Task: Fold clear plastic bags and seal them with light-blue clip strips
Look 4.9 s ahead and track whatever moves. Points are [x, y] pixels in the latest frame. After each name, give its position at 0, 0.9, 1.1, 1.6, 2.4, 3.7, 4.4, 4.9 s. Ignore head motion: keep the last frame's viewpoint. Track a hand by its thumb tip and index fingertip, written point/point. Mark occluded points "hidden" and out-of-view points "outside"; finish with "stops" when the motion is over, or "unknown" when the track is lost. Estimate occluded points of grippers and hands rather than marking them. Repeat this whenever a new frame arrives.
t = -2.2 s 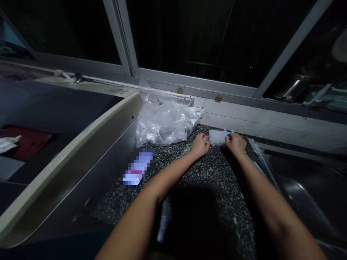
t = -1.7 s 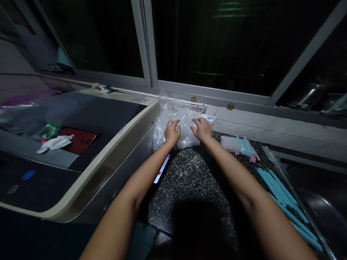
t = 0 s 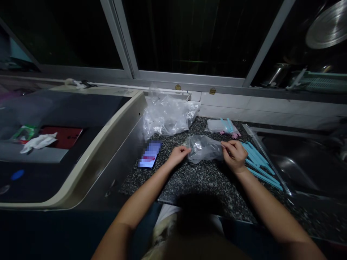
clear plastic bag: [204, 149] [197, 148] [198, 148] [206, 150] [202, 146] [193, 146] [195, 143] [197, 140]
left hand: [192, 148]/[188, 154] [180, 144]/[180, 147] [177, 142]/[178, 146] [179, 145]/[183, 153] [178, 144]/[176, 151] [179, 144]/[177, 147] [189, 160]/[185, 161] [178, 151]/[176, 153]
right hand: [224, 146]/[220, 143] [225, 152]/[222, 150] [227, 151]/[224, 149] [234, 143]/[231, 140] [230, 140]/[227, 140] [216, 148]/[219, 156] [212, 151]/[215, 157] [217, 149]/[221, 155]

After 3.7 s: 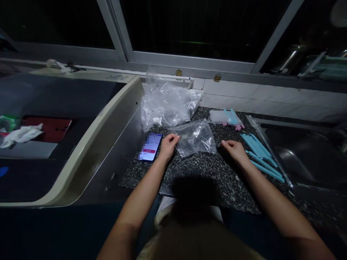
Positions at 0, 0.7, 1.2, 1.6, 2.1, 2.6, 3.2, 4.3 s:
clear plastic bag: [196, 138] [197, 135] [199, 132] [196, 131] [196, 138] [199, 138] [211, 140] [202, 141]
left hand: [180, 136]/[178, 139] [191, 153]/[186, 154] [179, 144]/[177, 146] [175, 140]/[174, 143] [185, 141]/[183, 146] [197, 145]/[195, 150] [189, 145]/[186, 139] [179, 132]/[178, 131]
right hand: [220, 140]/[222, 148] [215, 144]/[218, 150] [220, 141]/[224, 147] [217, 139]/[221, 145] [212, 150]/[213, 148] [202, 153]/[203, 153] [227, 145]/[226, 145] [229, 150]/[225, 150]

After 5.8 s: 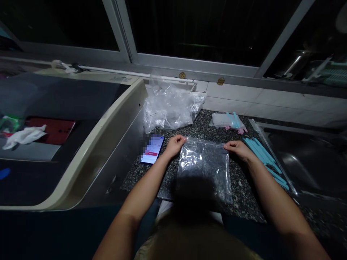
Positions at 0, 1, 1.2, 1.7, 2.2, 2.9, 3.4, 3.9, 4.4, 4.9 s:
clear plastic bag: [204, 170] [205, 175] [203, 175] [201, 175] [198, 175] [195, 176] [192, 175] [190, 174] stops
left hand: [187, 139]/[185, 142] [191, 144]/[186, 147] [194, 146]/[190, 147] [192, 146]/[190, 147] [189, 144]/[188, 144] [188, 147]/[187, 149] [191, 149]/[190, 146] [189, 146]/[189, 148] stops
right hand: [223, 146]/[225, 148] [197, 148]/[200, 150] [197, 149]/[199, 150] [195, 150]/[198, 151] [197, 150]/[200, 152] [199, 151]/[201, 153] [199, 150]/[200, 153] [201, 148]/[203, 150] [201, 148]/[202, 150] [205, 144]/[206, 146]

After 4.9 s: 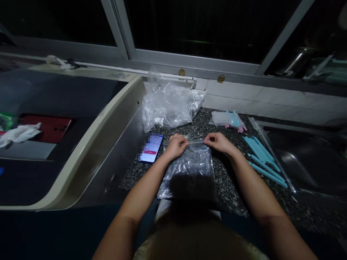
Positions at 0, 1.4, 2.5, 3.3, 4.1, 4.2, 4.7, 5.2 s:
clear plastic bag: [189, 170] [192, 149] [201, 154] [201, 167] [200, 165] stops
left hand: [187, 143]/[187, 146] [171, 135]/[172, 136] [182, 143]/[180, 141] [186, 147]/[186, 147] [188, 149]/[188, 146] [188, 150]/[188, 146] [192, 150]/[186, 148] [190, 144]/[185, 146]
right hand: [204, 142]/[205, 144] [214, 152]/[212, 149] [222, 156]/[223, 155] [207, 149]/[206, 149] [200, 152]/[200, 154] [200, 152]/[201, 154] [194, 149]/[195, 150] [197, 153]/[199, 154]

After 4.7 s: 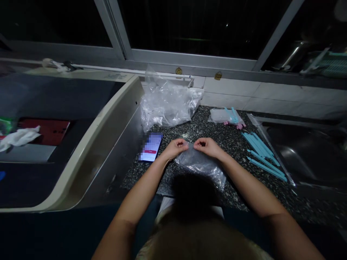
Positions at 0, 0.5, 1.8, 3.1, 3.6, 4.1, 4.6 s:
clear plastic bag: [200, 164] [198, 162] [196, 175] [191, 164] [189, 165] [186, 168] [187, 168]
light-blue clip strip: [267, 169] [267, 169] [267, 169] [267, 169] [237, 152] [193, 141] [194, 144]
left hand: [191, 148]/[186, 146] [189, 142]/[184, 144] [190, 150]/[187, 150] [190, 144]/[187, 146] [191, 144]/[188, 146] [189, 146]/[188, 146] [183, 135]/[189, 144]
right hand: [193, 147]/[194, 148] [196, 150]/[198, 151] [193, 157]/[196, 159] [269, 173]/[269, 171] [241, 157]/[240, 156] [199, 145]/[198, 144] [199, 148]/[197, 146]

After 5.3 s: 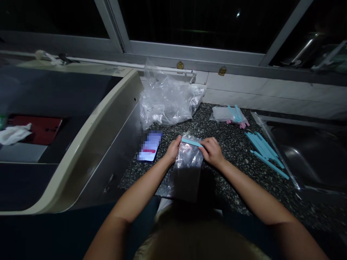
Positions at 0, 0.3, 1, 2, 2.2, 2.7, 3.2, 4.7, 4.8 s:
clear plastic bag: [187, 168] [186, 167] [187, 166] [188, 169] [188, 168] [188, 166] [186, 163] [175, 164] [175, 164]
light-blue clip strip: [194, 143] [195, 142] [196, 148] [195, 143] [195, 143] [202, 140] [211, 138] [205, 140] [206, 140]
left hand: [182, 134]/[187, 143] [180, 133]/[186, 141] [181, 133]/[184, 142] [185, 136]/[186, 142] [185, 135]/[186, 142] [187, 136]/[186, 144] [183, 134]/[184, 141] [172, 132]/[173, 138] [173, 132]/[174, 138]
right hand: [200, 147]/[197, 145] [199, 147]/[199, 142] [199, 157]/[204, 146] [200, 146]/[198, 143] [200, 146]/[198, 143] [207, 140]/[204, 138] [221, 136]/[219, 133] [206, 136]/[200, 137] [207, 136]/[201, 137]

